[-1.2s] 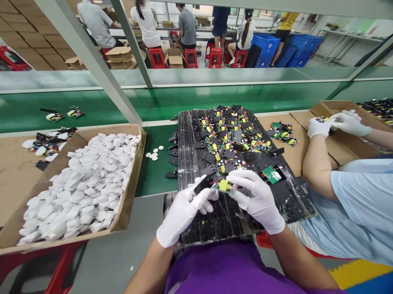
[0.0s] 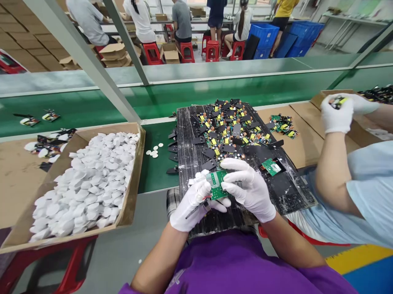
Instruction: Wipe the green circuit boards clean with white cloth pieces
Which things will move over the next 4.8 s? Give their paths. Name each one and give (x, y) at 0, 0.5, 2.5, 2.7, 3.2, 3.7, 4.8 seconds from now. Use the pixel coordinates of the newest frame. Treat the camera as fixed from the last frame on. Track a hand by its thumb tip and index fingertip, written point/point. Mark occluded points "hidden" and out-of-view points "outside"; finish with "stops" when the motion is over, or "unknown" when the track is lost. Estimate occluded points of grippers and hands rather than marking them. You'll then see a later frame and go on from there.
green circuit board with black tab: (217, 185) (224, 190) (225, 195) (226, 198) (219, 197) (226, 189) (222, 197)
left hand: (210, 184)/(227, 185) (221, 197)/(228, 187) (221, 187)/(228, 179) (222, 188)/(229, 178) (218, 183)/(223, 176) unknown
right hand: (225, 188)/(225, 183) (219, 196)/(214, 187) (229, 208)/(224, 185) (223, 210)/(220, 190) (226, 206)/(225, 194) (226, 200)/(228, 181) (225, 220)/(217, 183)

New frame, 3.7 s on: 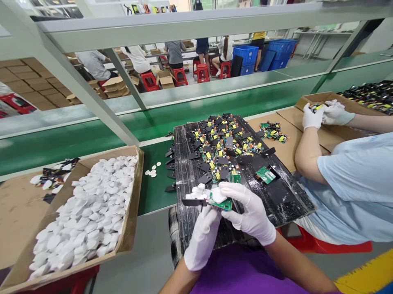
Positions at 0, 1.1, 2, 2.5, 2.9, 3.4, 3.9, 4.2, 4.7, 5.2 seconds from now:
green circuit board with black tab: (220, 201) (217, 209) (217, 213) (217, 210) (221, 210) (190, 214) (185, 212) (189, 208) stops
small white cloth piece: (218, 195) (217, 205) (216, 208) (216, 210) (217, 212) (190, 220) hidden hidden hidden hidden
right hand: (221, 212)/(220, 193) (219, 232)/(210, 195) (217, 220)/(211, 210) (212, 222)/(206, 198) (213, 225)/(206, 209) (224, 195)/(214, 185) (204, 194)/(200, 197) (203, 184)/(201, 185) (208, 208)/(208, 203) (216, 205)/(212, 205)

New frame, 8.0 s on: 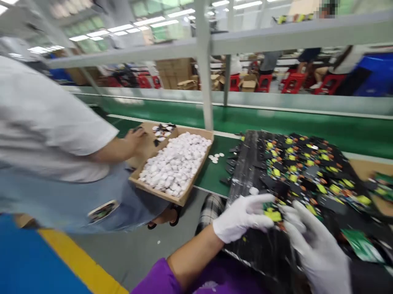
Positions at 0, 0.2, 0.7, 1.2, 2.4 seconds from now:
green circuit board with black tab: (272, 213) (266, 208) (265, 207) (271, 208) (272, 207)
left hand: (277, 232)/(276, 201) (265, 214)/(268, 193) (275, 222)/(264, 194) (273, 212)/(272, 190) (275, 218)/(276, 201)

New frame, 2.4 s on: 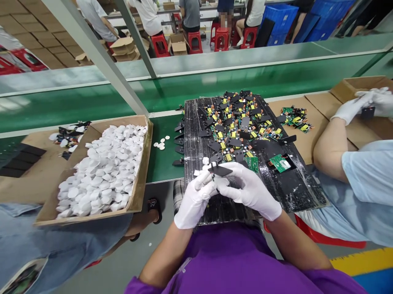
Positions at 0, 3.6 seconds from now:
green circuit board with black tab: (215, 176) (216, 189)
small white cloth piece: (221, 181) (213, 190)
left hand: (218, 185)/(219, 167) (212, 180)/(217, 185)
right hand: (219, 191)/(215, 178) (210, 200)/(204, 173)

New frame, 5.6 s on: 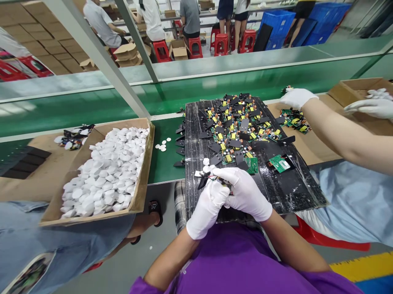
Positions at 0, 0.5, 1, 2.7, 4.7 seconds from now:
green circuit board with black tab: (221, 185) (222, 189) (218, 187) (181, 89) (181, 89)
green circuit board with black tab: (251, 165) (251, 165) (251, 165) hidden (225, 170)
right hand: (217, 193)/(210, 173) (211, 202)/(210, 177) (217, 192)/(211, 184) (211, 163)/(205, 169) (233, 184)/(230, 178)

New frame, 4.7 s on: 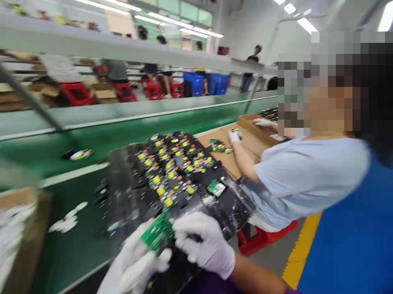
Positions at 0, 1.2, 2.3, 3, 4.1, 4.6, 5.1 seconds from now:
green circuit board with black tab: (158, 234) (156, 244) (154, 250) (156, 242) (176, 256) (172, 257) (171, 243)
small white cloth piece: hidden hidden hidden (163, 236) (176, 247) (173, 253) (174, 233)
left hand: (150, 248)/(152, 228) (161, 252)/(171, 237) (163, 253)/(166, 220) unknown
right hand: (173, 246)/(169, 239) (159, 252)/(157, 231) (166, 270)/(150, 243) (170, 270)/(161, 226) (180, 290)/(176, 248) outside/(162, 250) (170, 268)/(172, 230)

